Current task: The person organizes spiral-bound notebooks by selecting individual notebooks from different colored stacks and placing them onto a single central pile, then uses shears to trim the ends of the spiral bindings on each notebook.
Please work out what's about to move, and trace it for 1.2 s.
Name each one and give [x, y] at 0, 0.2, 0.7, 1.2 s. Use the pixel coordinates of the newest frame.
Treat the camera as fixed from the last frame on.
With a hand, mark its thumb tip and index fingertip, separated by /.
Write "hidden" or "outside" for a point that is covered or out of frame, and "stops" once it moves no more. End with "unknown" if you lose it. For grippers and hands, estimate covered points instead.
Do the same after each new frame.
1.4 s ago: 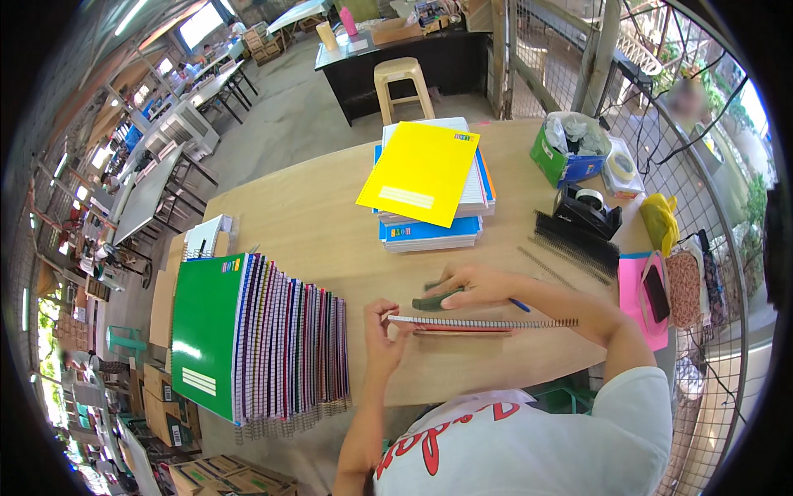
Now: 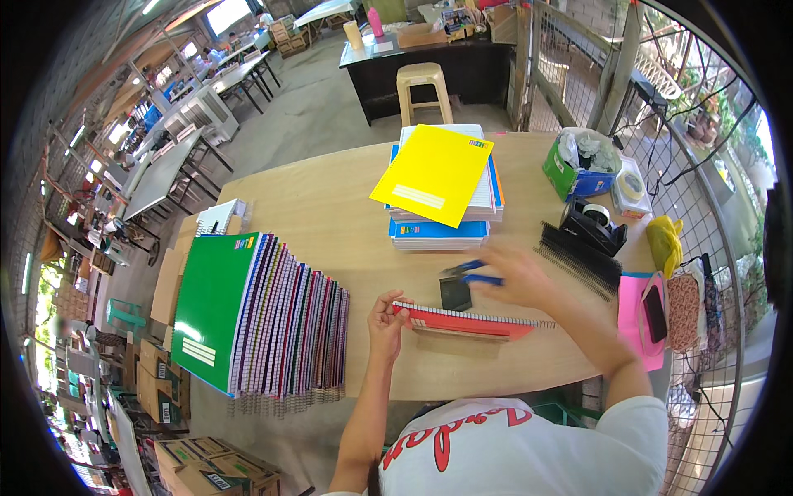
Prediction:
blue-handled cutting pliers: [471, 273] [411, 270] [389, 282] [433, 261]
left hand: [408, 311]/[399, 295] [411, 308]/[397, 287] [413, 306]/[393, 285] [415, 306]/[384, 283]
right hand: [480, 283]/[474, 261] [422, 293]/[413, 288] [411, 295]/[409, 296] [441, 285]/[436, 247]

